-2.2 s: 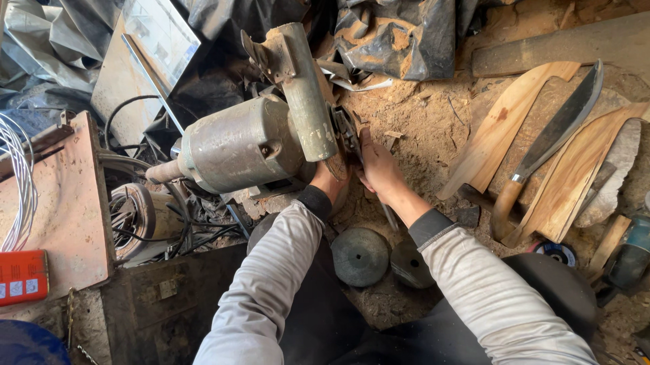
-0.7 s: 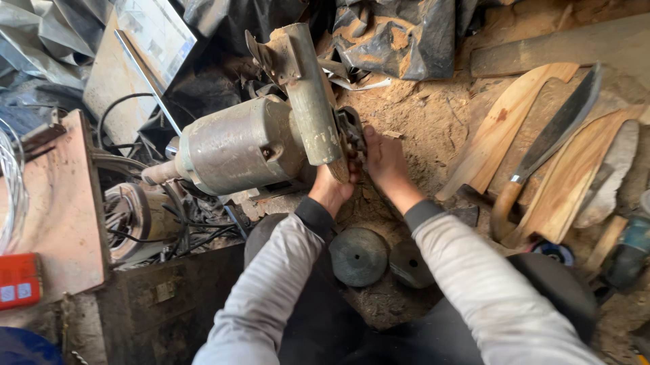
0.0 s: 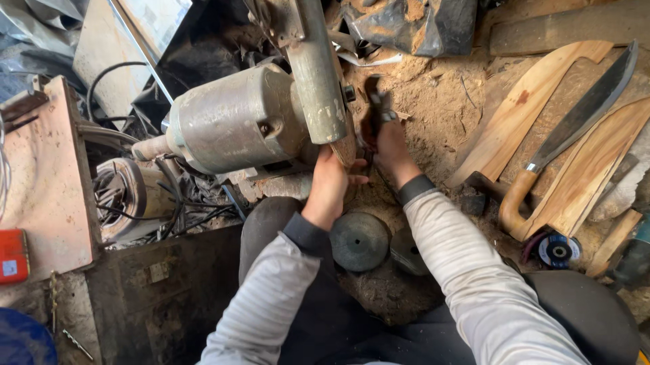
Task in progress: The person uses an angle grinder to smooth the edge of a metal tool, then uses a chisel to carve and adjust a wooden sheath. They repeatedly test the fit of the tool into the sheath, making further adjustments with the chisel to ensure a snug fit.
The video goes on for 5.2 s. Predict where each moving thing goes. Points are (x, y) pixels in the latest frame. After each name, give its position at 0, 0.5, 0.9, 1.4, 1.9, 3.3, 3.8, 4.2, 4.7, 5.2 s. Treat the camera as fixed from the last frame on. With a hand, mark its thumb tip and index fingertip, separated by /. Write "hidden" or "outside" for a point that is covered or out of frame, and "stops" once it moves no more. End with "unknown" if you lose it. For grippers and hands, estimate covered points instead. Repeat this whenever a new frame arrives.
adjustable wrench: (384, 132) hidden hidden hidden hidden hidden hidden hidden (409, 162) (409, 162)
brown sanding disc: (343, 122) (337, 99) (333, 93) (333, 91) (331, 90) (331, 85) (338, 87) (341, 86) (339, 81) (369, 67)
round metal flange washer: (341, 97) (341, 97) (341, 97) (341, 97) (341, 97) (341, 97) (341, 97) (356, 104) (366, 94) (414, 102)
small metal spindle nut: (349, 93) (349, 93) (346, 90) (348, 92) (345, 89) (348, 86) (348, 87) (364, 83) hidden hidden
left hand: (342, 149)/(349, 141) (358, 148)/(355, 140) (356, 148)/(350, 143) (352, 149)/(348, 147) (353, 148)/(350, 146) (351, 133)/(342, 124) (352, 135)/(344, 123) (362, 134)/(357, 128) (360, 136)/(355, 131) (379, 131)/(379, 126)
right hand: (377, 99)/(367, 122) (411, 97)/(408, 108) (338, 85)/(345, 90) (346, 101)/(339, 79) (348, 91)/(351, 87) (342, 112)/(337, 71) (352, 86)/(353, 87) (355, 82)/(352, 82) (349, 77)/(356, 93) (385, 71)/(390, 82)

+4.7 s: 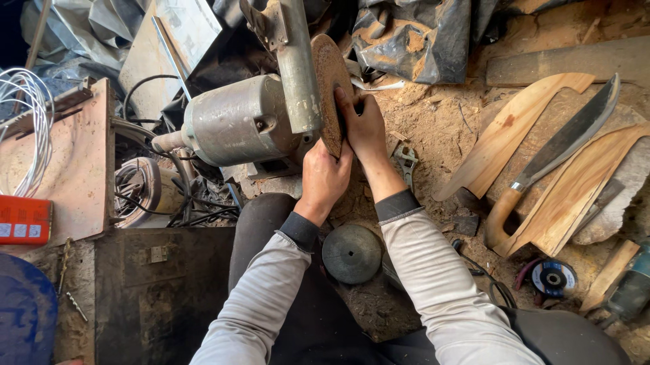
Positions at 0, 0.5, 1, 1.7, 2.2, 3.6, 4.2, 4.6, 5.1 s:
brown sanding disc: (333, 95) (360, 85) (381, 164) (144, 174) (92, 182) (79, 193) (91, 194) (90, 187) (85, 183)
grey-green grinding disc: (351, 253) (351, 253) (351, 253) (351, 253) (351, 253) (354, 253) (348, 242) (410, 112) (346, 95)
round metal flange washer: (355, 107) (397, 116) (443, 124) (466, 123) (465, 123) (399, 278) (371, 239) (427, 170) (400, 167)
left hand: (347, 143)/(343, 138) (366, 141)/(367, 137) (373, 207)/(366, 194) (160, 227)/(161, 210) (103, 230)/(115, 211) (49, 229)/(81, 219) (119, 207)/(71, 216) (131, 200)/(94, 191) (364, 172)/(339, 132)
right hand: (343, 93)/(351, 109) (375, 89)/(382, 100) (452, 88)/(446, 113) (476, 93)/(475, 115) (482, 87)/(472, 114) (366, 249)/(384, 243) (343, 236)/(353, 235) (420, 123)/(441, 136) (346, 122)/(361, 137)

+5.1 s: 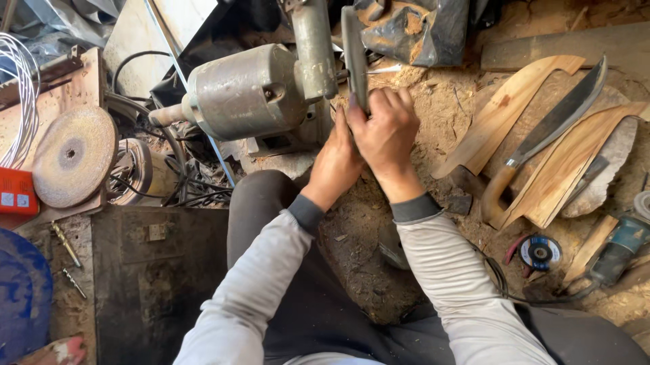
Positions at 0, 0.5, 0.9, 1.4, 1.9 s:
grey-green grinding disc: (354, 66) (344, 74) (340, 74) stops
round metal flange washer: (408, 139) (378, 136) (377, 132) (377, 127) (376, 118)
left hand: (368, 147)/(344, 107) (357, 127)/(358, 121) (361, 120)/(353, 110) (362, 124)/(341, 110) (336, 110)/(286, 65)
right hand: (354, 94)/(368, 110) (363, 97)/(373, 74) (351, 89)/(355, 59) (350, 86)/(346, 66) (348, 88)/(356, 52)

